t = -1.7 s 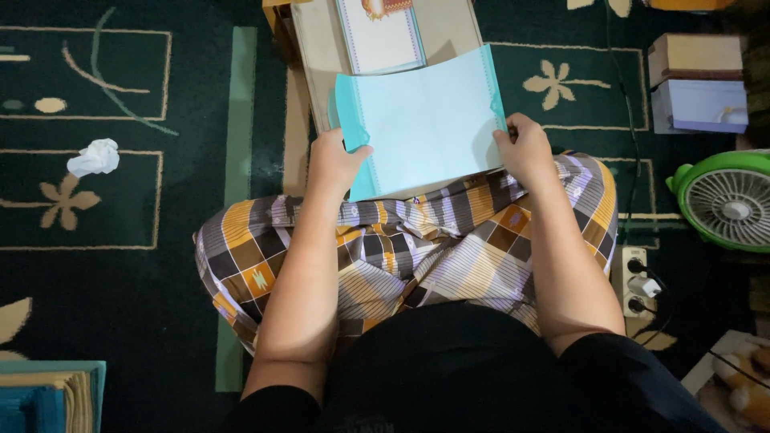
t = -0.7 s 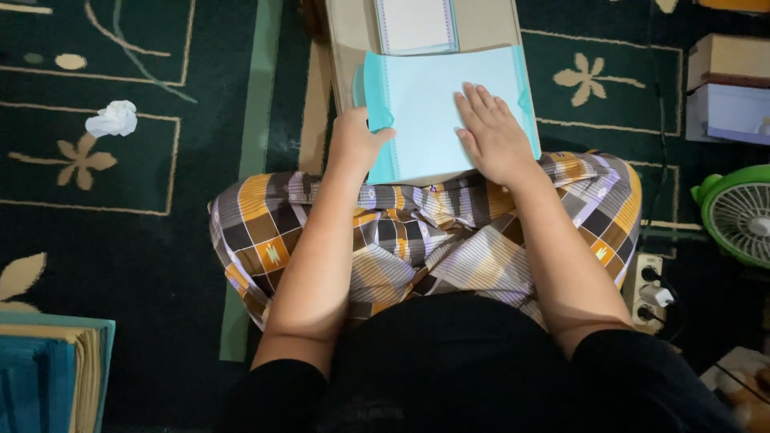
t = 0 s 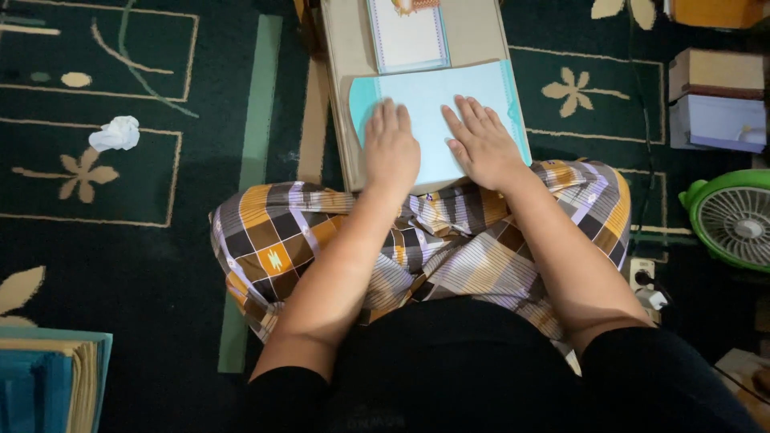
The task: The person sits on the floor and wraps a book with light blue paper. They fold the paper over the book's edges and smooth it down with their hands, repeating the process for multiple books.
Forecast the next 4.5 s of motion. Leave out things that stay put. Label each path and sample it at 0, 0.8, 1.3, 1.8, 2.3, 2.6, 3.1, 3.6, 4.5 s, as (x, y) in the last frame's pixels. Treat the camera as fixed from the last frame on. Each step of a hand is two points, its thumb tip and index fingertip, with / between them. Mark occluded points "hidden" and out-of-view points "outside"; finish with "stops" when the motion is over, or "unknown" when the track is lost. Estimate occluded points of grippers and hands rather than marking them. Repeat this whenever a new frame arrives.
light blue folded card: (439, 125) (434, 125) (434, 124) (431, 127) (432, 127) (431, 128) (437, 153) (437, 153) hidden
light blue folded card: (408, 34) (408, 34) (408, 34) (408, 34) outside outside (477, 43) (441, 79) (470, 94)
left hand: (403, 132)/(401, 108) (413, 129)/(381, 91) (415, 126)/(382, 89) (401, 128)/(375, 94) (403, 126)/(377, 93) (402, 127)/(376, 94) (416, 109)/(402, 73) (429, 119)/(433, 113) (397, 109)/(374, 138)
right hand: (449, 141)/(444, 110) (432, 107)/(435, 74) (428, 118)/(430, 82) (435, 96)/(442, 102) (370, 62)/(396, 48) (400, 25)/(412, 20) (500, 73)/(501, 60) (435, 124)/(457, 92) (557, 94)/(556, 102)

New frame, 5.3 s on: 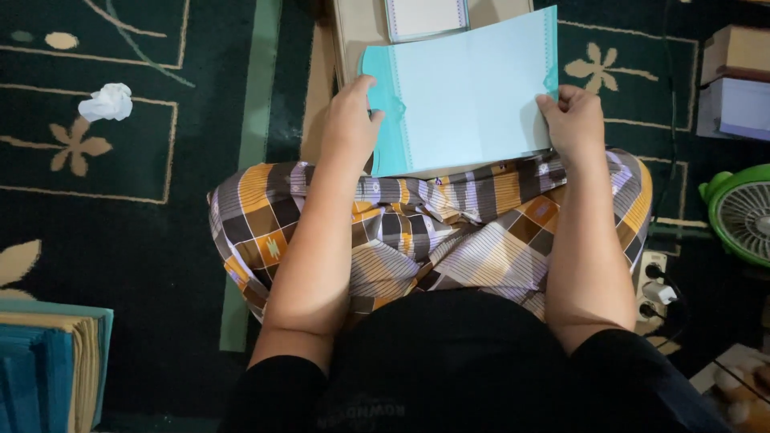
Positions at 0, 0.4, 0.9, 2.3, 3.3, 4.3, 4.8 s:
left hand: (377, 111)/(372, 82) (375, 111)/(372, 83) (371, 111)/(369, 83) (366, 107)/(367, 95) (413, 123)/(382, 121) (421, 96)/(391, 65) (421, 101)/(400, 60)
right hand: (542, 96)/(539, 95) (541, 99)/(538, 103) (539, 101)/(536, 106) (540, 101)/(539, 101) (541, 105)/(538, 107) (445, 120)/(446, 80) (440, 102)/(451, 64)

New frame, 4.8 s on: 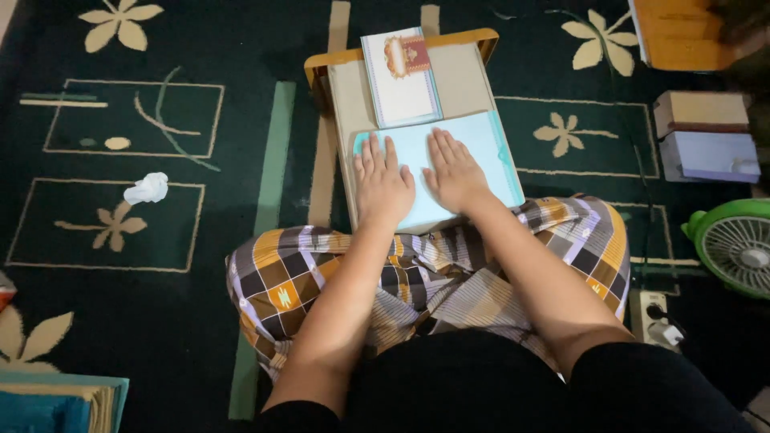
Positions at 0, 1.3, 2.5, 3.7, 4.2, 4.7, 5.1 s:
light blue folded card: (433, 168) (431, 172) (425, 170) (478, 166) hidden hidden hidden
light blue folded card: (401, 77) (401, 77) (385, 56) (390, 141) (433, 144) (449, 147) (449, 148)
left hand: (407, 170)/(387, 140) (403, 168)/(385, 140) (396, 163)/(377, 140) (432, 174)/(404, 142) (394, 173)/(377, 186) (392, 176)/(380, 184) (393, 180)/(381, 186)
right hand: (423, 170)/(430, 140) (432, 170)/(431, 141) (442, 68)/(433, 78) (407, 201)/(415, 186) (506, 171)/(514, 170) (495, 176)/(509, 169) (495, 178)/(513, 170)

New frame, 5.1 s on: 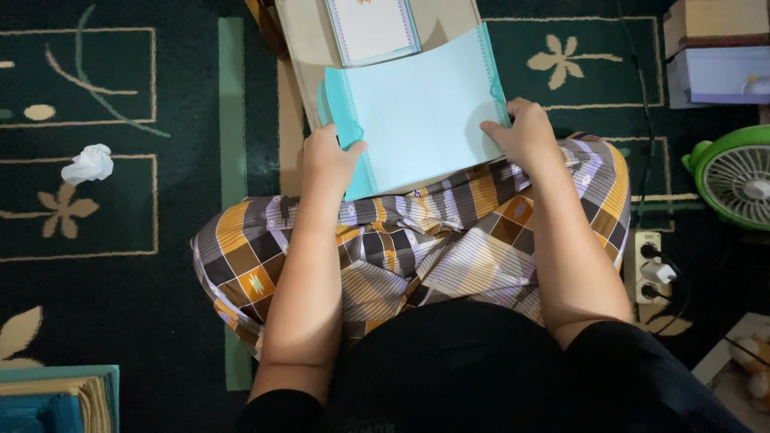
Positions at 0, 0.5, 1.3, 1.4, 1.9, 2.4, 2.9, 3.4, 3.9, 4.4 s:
light blue folded card: (417, 115) (417, 118) (411, 122) (411, 119) (408, 125) (440, 121) (452, 112) (456, 107) (432, 95) (407, 92)
left hand: (363, 138)/(350, 147) (361, 140)/(348, 143) (366, 139)/(357, 124) (381, 135)/(363, 119) (393, 133)/(353, 100) (415, 140)/(365, 110) (412, 124)/(367, 92) (409, 116)/(369, 87) (397, 118)/(365, 88) (384, 116)/(351, 85)
right hand: (483, 125)/(503, 113) (487, 127)/(507, 104) (414, 131)/(414, 94) (415, 132)/(415, 94) (404, 118)/(405, 81) (435, 133)/(435, 91) (469, 112)/(498, 70) (470, 106)/(506, 62) (414, 111)/(411, 73) (429, 98)/(439, 66)

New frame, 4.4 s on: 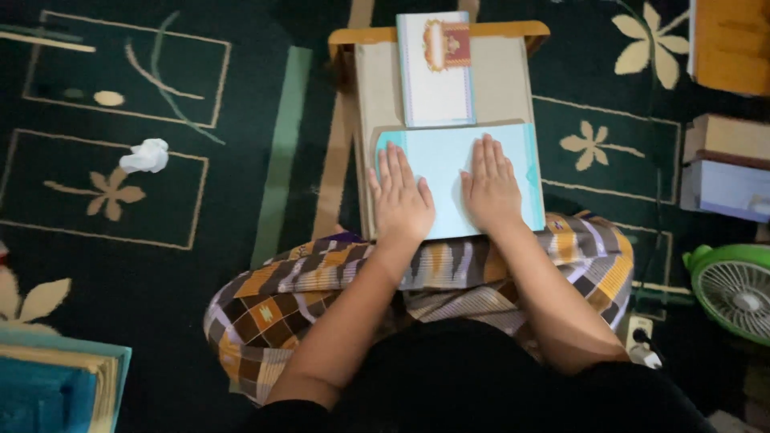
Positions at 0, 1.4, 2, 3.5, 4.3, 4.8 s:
light blue folded card: (455, 180) (429, 174) (429, 174) hidden hidden hidden
light blue folded card: (436, 70) (479, 149) (477, 178) (461, 179) stops
left hand: (423, 182)/(400, 150) (435, 182)/(446, 172) (431, 195)/(441, 180) (414, 196)/(400, 193) (413, 197)/(382, 175) (429, 174)/(404, 145)
right hand: (465, 172)/(479, 144) (521, 189)/(521, 196) (488, 210)/(487, 212) (520, 190)/(538, 180) (457, 187)/(464, 155) (455, 186)/(461, 155)

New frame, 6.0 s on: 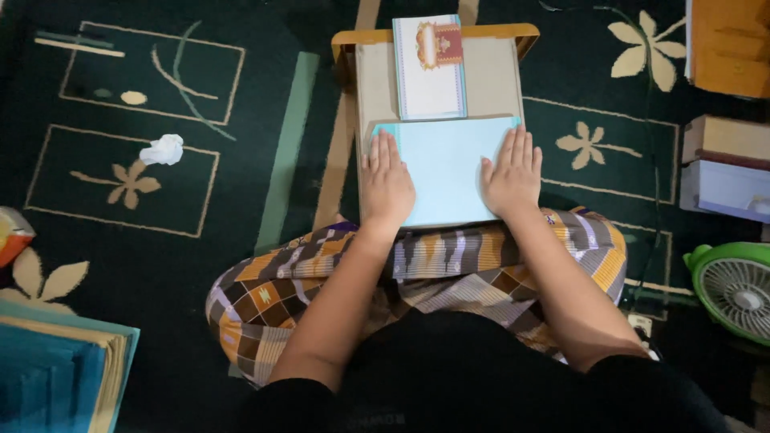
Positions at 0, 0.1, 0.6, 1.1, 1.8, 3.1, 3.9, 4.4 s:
light blue folded card: (450, 172) (447, 172) (458, 170) (447, 173) (414, 159) hidden hidden hidden
light blue folded card: (430, 67) (430, 67) (423, 61) (463, 49) (473, 169) (456, 168) stops
left hand: (401, 166)/(390, 137) (399, 166)/(389, 139) (400, 168)/(390, 137) (403, 168)/(390, 137) (452, 190)/(453, 165) (406, 177)/(389, 184) (407, 178)/(391, 185) (405, 181)/(386, 178)
right hand: (486, 158)/(512, 134) (482, 153)/(510, 133) (394, 84)/(424, 74) (480, 57)/(484, 50) (485, 188)/(492, 177) (508, 181)/(528, 174) (507, 185)/(528, 173) (453, 176)/(465, 147)

